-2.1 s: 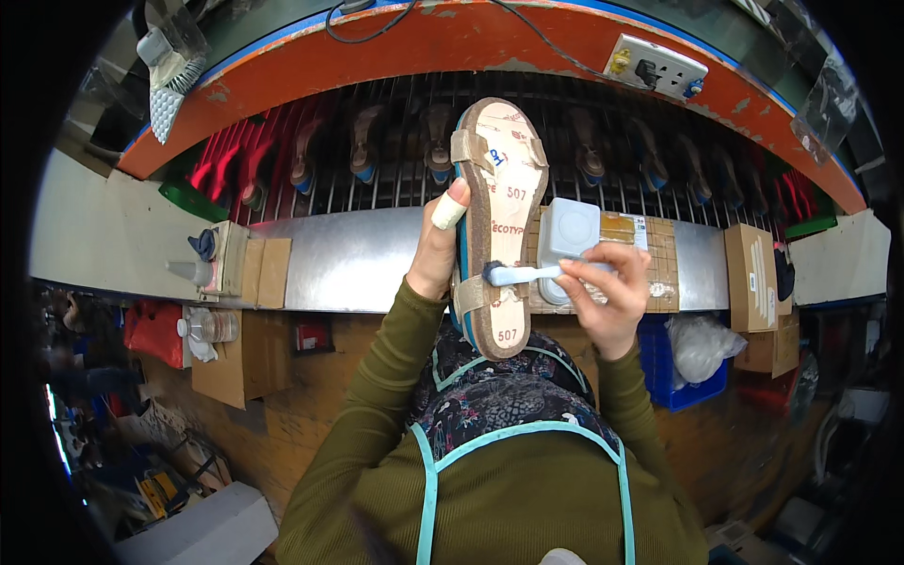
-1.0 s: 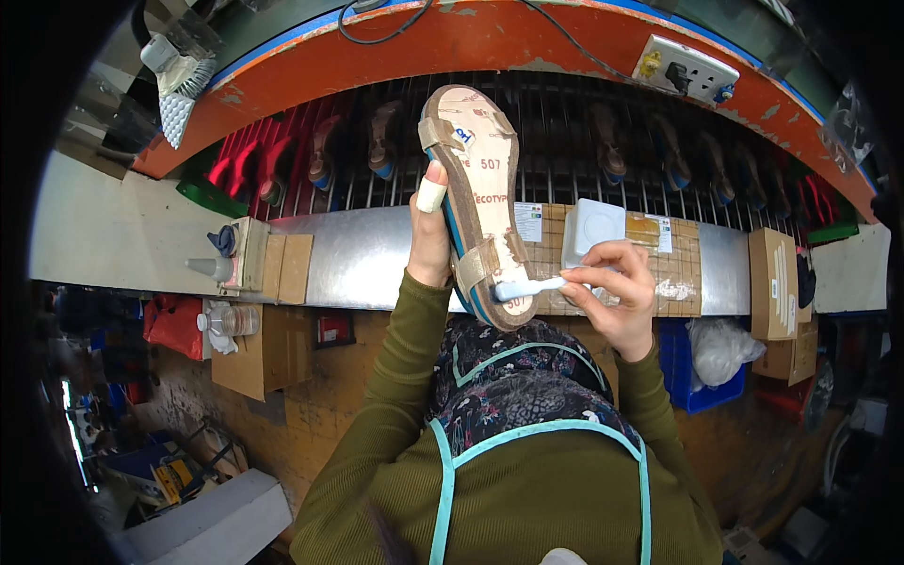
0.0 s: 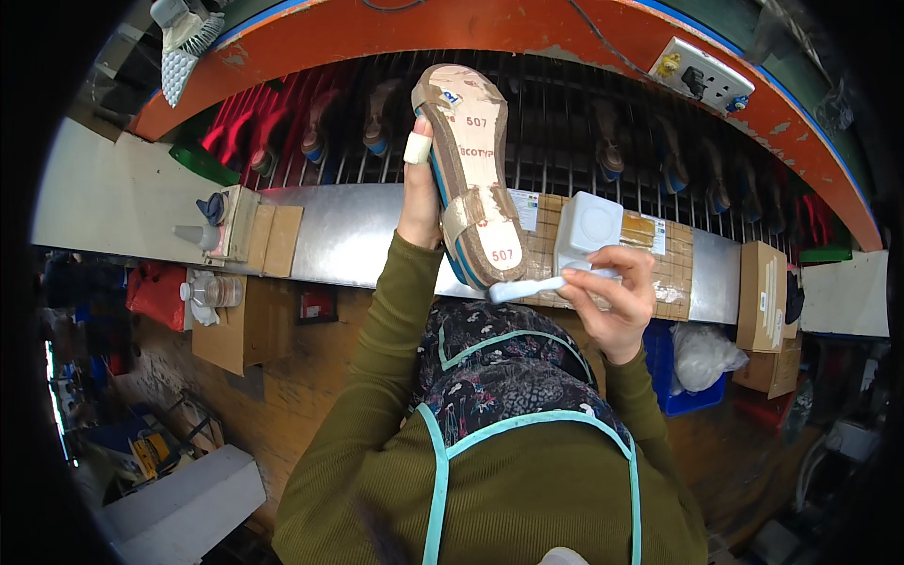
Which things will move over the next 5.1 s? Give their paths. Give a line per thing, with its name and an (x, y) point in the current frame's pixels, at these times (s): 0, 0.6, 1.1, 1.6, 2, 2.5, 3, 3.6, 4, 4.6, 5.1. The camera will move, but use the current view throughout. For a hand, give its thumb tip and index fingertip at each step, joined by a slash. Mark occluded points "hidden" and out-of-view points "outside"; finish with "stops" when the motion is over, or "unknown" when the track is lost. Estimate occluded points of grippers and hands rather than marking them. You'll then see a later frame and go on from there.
light blue glue brush: (537, 287) (534, 308) (555, 282) (590, 196) (578, 224) (641, 212) hidden hidden hidden hidden (670, 185)
gold-strap sandal on blue last, blue-marked sole: (470, 174) (498, 189) (510, 207) (544, 227) (511, 204) (516, 158) (517, 146) (517, 128) (517, 115) stops
gold-strap sandal on blue last: (609, 143) (609, 143) (609, 143) (609, 143) (609, 143) (609, 143) (609, 143) (609, 143) (609, 143) (598, 147) (590, 163)
left hand: (413, 117)/(466, 111) (446, 119)/(505, 122) (454, 136)/(525, 142) (493, 181)/(542, 187) (465, 179)/(524, 190) (493, 156)/(527, 164) (482, 164)/(511, 165) (407, 206)/(444, 205) (403, 208)/(435, 207) (404, 260)/(431, 257) (507, 214)/(541, 221)
right hand: (556, 285)/(568, 267) (561, 301)/(571, 281) (572, 301)/(587, 285) (604, 220)/(616, 207) (591, 241)/(598, 232) (645, 225)/(637, 228) (596, 156)/(613, 161) (581, 153)/(604, 149) (600, 122)/(626, 108) (584, 148)/(609, 141) (624, 211)/(641, 206)

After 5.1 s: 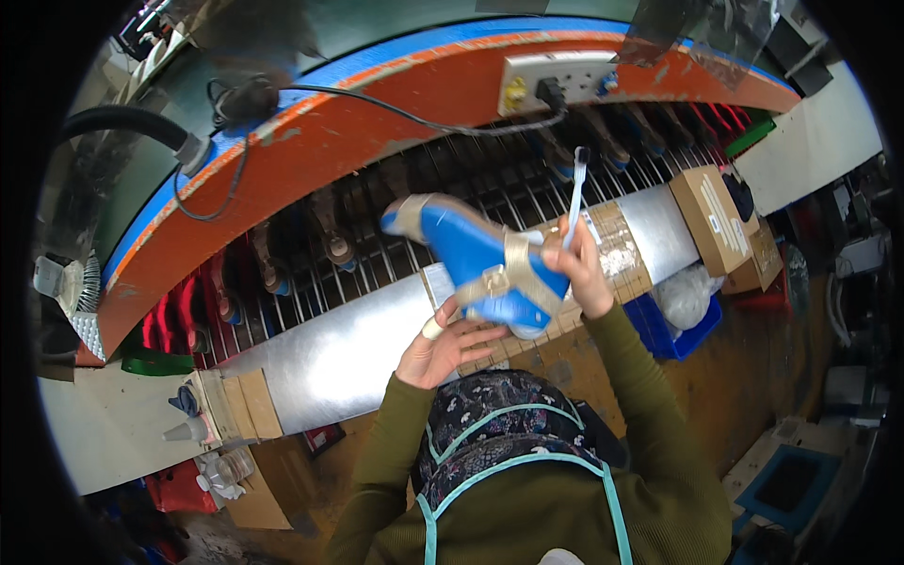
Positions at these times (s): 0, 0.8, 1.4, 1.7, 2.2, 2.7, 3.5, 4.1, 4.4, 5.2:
light blue glue brush: (576, 198) (544, 318) (550, 322) (554, 315) (529, 305) (520, 281) (528, 282) (538, 344) (524, 310) (523, 370)
gold-strap sandal on blue last: (483, 264) (245, 417) (268, 403) (456, 388) (505, 418) (487, 433) (492, 409) (490, 389) (496, 391) (465, 380)
left hand: (436, 315)/(471, 294) (328, 524)/(223, 415) (331, 442)/(259, 357) (441, 361)/(386, 323) (485, 344)/(464, 344) (474, 353)/(466, 364) (480, 346)/(462, 350) (460, 335)/(438, 326) (462, 342)/(445, 341) (458, 313)/(427, 307)
right hand: (542, 251)/(558, 232) (559, 320)/(561, 321) (564, 321)/(565, 329) (565, 319)/(566, 318) (548, 319)/(549, 306) (541, 287)/(543, 266) (555, 281)/(556, 264) (559, 347)/(556, 332) (555, 318)/(558, 300) (538, 369)/(543, 356)

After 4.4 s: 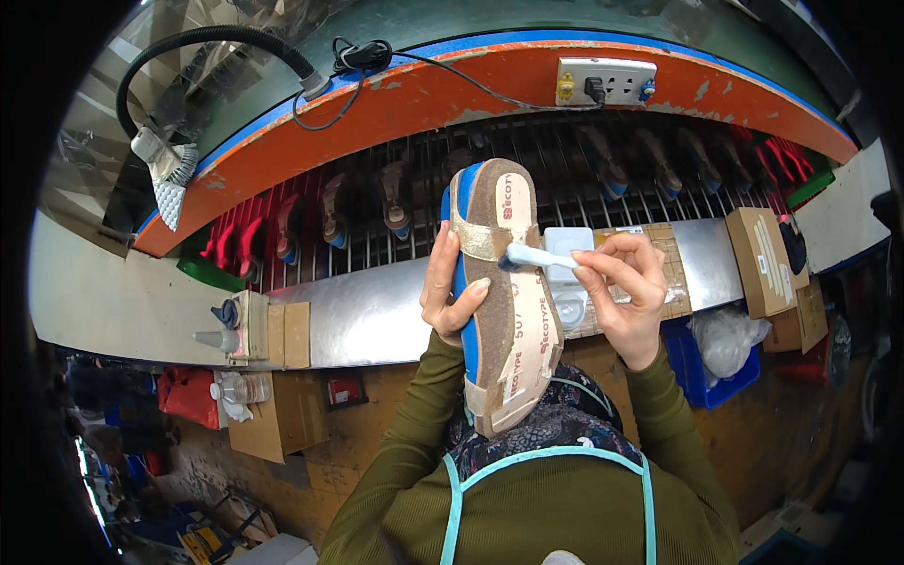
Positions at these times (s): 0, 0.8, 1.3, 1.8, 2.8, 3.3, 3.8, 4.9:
light blue glue brush: (548, 258) (539, 320) (543, 269) (535, 282) (537, 314) (552, 321) (554, 358) (590, 315)
gold-strap sandal on blue last: (501, 297) (487, 271) (485, 262) (474, 262) (472, 253) (491, 257) (502, 263) (427, 272)
left hand: (493, 287)/(477, 276) (495, 259)/(468, 241) (491, 246)/(460, 224) (480, 249)/(457, 223) (481, 238)/(435, 206) (500, 245)/(456, 207) (517, 261)/(478, 209) (451, 300)/(420, 247)
right hand: (575, 273)/(578, 254) (553, 325)/(558, 308) (564, 281)/(566, 265) (556, 297)/(557, 281) (557, 324)/(564, 305) (565, 336)/(573, 315) (578, 351)/(585, 336) (600, 324)/(603, 320)

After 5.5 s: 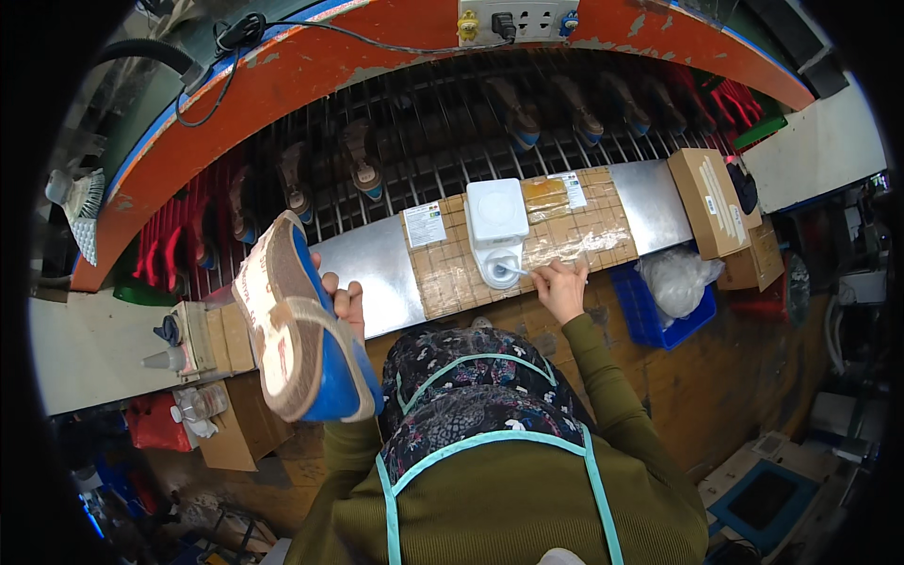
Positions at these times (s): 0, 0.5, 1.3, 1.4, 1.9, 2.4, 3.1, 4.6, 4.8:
light blue glue brush: (524, 273) (499, 244) (407, 210) (410, 226) (424, 193) (440, 224) (457, 261) (427, 305) (439, 310)
gold-strap sandal on blue last: (301, 322) (389, 257) (393, 273) (394, 268) (404, 243) (400, 233) (396, 225) (337, 248) (337, 247)
left hand: (281, 312)/(308, 248) (324, 261)/(380, 219) (351, 296)/(393, 248) (341, 280)/(395, 244) (339, 230)/(405, 213) (333, 202)/(398, 179) (328, 190)/(391, 169) (266, 241)/(318, 200) (262, 231)/(321, 191)
right hand: (535, 273)/(536, 274) (518, 253)/(521, 244) (437, 222)/(437, 202) (441, 230)/(438, 209) (452, 196)/(450, 176) (465, 223)/(463, 205) (480, 263)/(478, 245) (453, 306)/(448, 290) (459, 314)/(455, 297)

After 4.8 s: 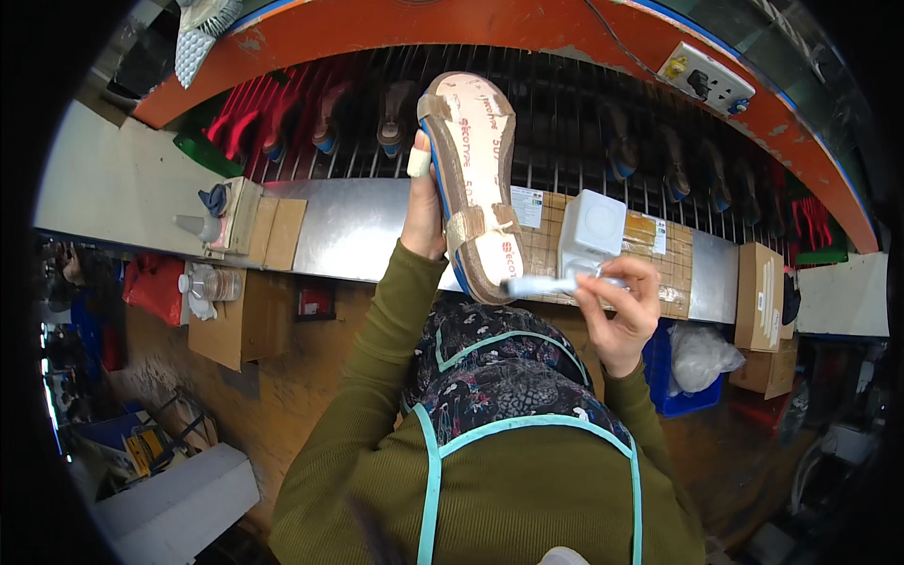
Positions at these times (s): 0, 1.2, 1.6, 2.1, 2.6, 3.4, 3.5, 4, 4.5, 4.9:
light blue glue brush: (551, 285) (562, 322) (575, 324) (624, 192) (601, 227) hidden hidden hidden (626, 223) (596, 293)
gold-strap sandal on blue last: (472, 186) (536, 196) (560, 198) (567, 218) (533, 171) (546, 120) (543, 134) (544, 113) stops
gold-strap sandal on blue last: (620, 144) (620, 144) (620, 144) (620, 144) (620, 144) (614, 162) (613, 165) (610, 173) (538, 243) (471, 257)
left hand: (410, 134)/(475, 129) (467, 131)/(546, 136) (494, 136)/(554, 151) (500, 187)/(543, 181) (461, 161)/(491, 169) (387, 172)/(415, 171) (378, 172)/(406, 171) (387, 170)/(412, 169) (514, 263)/(557, 240) (445, 333)/(420, 198)
right hand: (564, 297)/(575, 280) (579, 320)/(592, 306) (588, 329)/(602, 314) (634, 211)/(648, 200) (532, 250)/(568, 239) (525, 153)/(554, 143) (531, 166)/(549, 152) (599, 153)/(616, 144) (601, 257)/(608, 253) (600, 299)/(602, 300)

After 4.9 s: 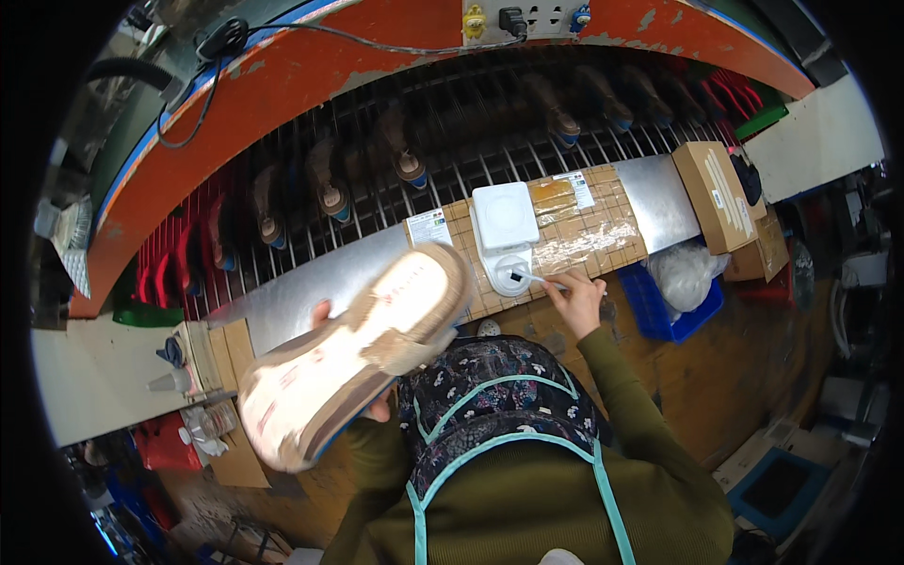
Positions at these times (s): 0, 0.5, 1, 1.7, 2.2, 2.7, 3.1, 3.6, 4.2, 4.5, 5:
light blue glue brush: (540, 280) (527, 276) (532, 266) (455, 184) (440, 216) (445, 180) (454, 259) (457, 265) (469, 324) (462, 230) (449, 291)
gold-strap sandal on blue last: (353, 353) (286, 360) (387, 299) (412, 324) (390, 325) (398, 299) (394, 295) (387, 291) (384, 273) (383, 268) (374, 277)
left hand: (376, 421)/(303, 302) (354, 346)/(275, 393) (355, 269)/(326, 233) (422, 299)/(394, 294) (408, 298)/(375, 300) (395, 276)/(363, 254) (394, 274)/(362, 260) (396, 267)/(365, 259) (404, 245)/(358, 234) (400, 238)/(350, 222) (382, 250)/(341, 231)
right hand: (546, 284)/(548, 283) (537, 278)/(539, 275) (538, 269)/(540, 262) (469, 205)/(470, 179) (461, 216)/(449, 196) (466, 195)/(462, 174) (469, 265)/(464, 244) (475, 274)/(472, 250) (482, 325)/(476, 313) (483, 245)/(486, 219) (468, 300)/(466, 279)

